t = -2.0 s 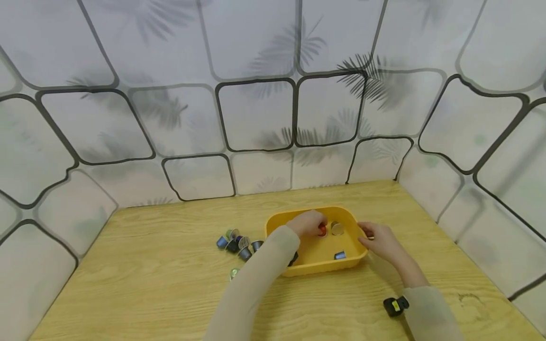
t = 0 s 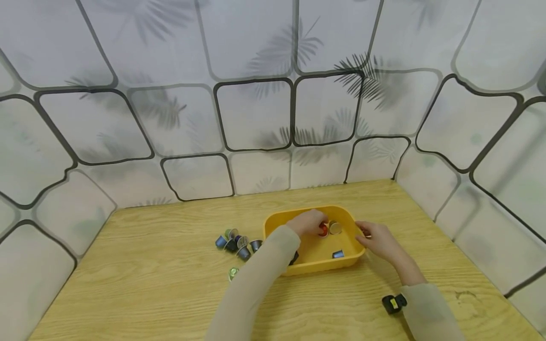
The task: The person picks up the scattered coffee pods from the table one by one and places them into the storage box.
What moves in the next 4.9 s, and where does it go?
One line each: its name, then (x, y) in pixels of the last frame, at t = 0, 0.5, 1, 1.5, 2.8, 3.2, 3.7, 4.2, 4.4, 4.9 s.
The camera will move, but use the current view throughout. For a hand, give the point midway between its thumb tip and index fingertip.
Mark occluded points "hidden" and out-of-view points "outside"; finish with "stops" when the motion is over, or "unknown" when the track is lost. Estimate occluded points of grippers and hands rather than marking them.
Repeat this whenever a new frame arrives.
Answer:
left hand: (325, 229) (327, 222) (335, 215) (333, 208) (262, 221) (244, 229) (239, 235) (239, 239) (239, 240) (244, 246)

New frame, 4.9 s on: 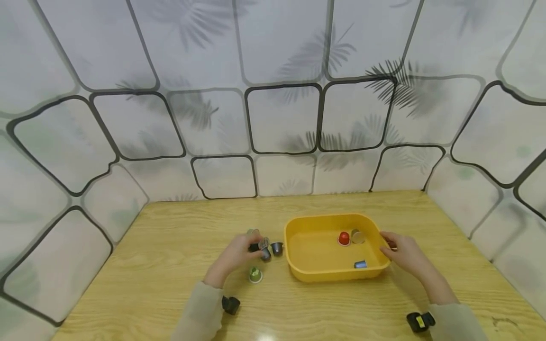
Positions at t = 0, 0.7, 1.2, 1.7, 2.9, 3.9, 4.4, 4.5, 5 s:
dark gray coffee pod: (265, 255) (265, 255) (265, 255) (265, 255) (270, 253) (269, 253) (264, 242) (264, 241) (266, 235)
left hand: (266, 247) (266, 250) (265, 254) (267, 254) (275, 256) (274, 254) (269, 245) (269, 243) (272, 236)

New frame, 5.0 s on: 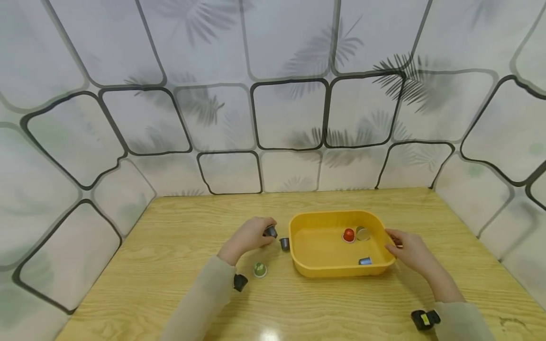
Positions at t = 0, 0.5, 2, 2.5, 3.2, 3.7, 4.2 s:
dark gray coffee pod: (270, 231) (281, 227) (313, 241) (316, 249) (316, 253) stops
left hand: (276, 232) (287, 227) (318, 241) (321, 249) (319, 255) stops

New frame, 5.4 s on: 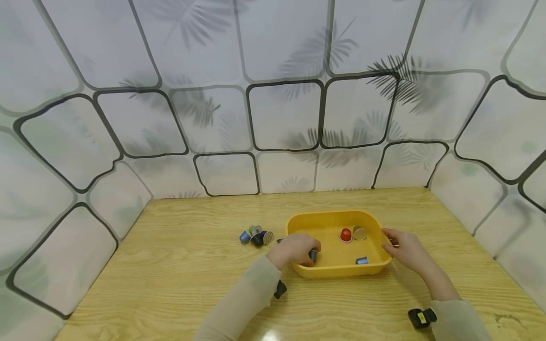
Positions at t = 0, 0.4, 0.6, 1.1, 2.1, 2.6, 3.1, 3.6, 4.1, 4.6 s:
dark gray coffee pod: (313, 256) (313, 255) (312, 254) hidden hidden (300, 258) stops
left hand: (317, 259) (317, 258) (317, 257) (317, 257) (319, 251) (317, 243) (299, 236) (281, 241) (265, 250) (264, 255)

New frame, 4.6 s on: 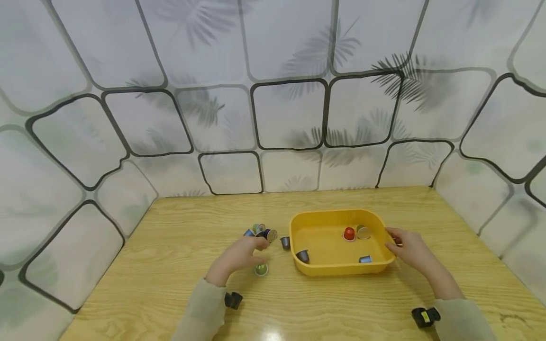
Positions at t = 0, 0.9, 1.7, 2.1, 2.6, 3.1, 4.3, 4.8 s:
left hand: (267, 253) (268, 261) (267, 263) (266, 265) (264, 268) (263, 268) (263, 267) (264, 263)

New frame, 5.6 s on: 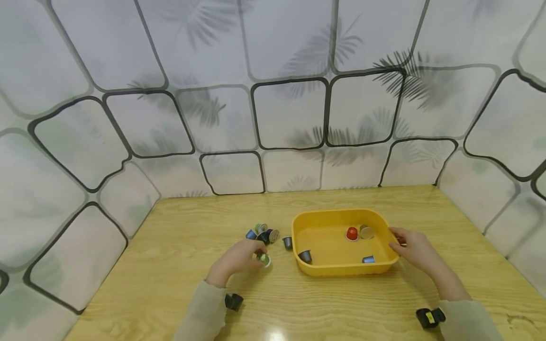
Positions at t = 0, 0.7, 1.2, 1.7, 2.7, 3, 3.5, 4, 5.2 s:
green coffee pod: (264, 259) (269, 256) (281, 246) (295, 237) (308, 231) (310, 231) (311, 234) (313, 237) (310, 244)
left hand: (266, 260) (271, 257) (284, 248) (297, 238) (310, 233) (312, 233) (314, 236) (314, 238) (309, 242)

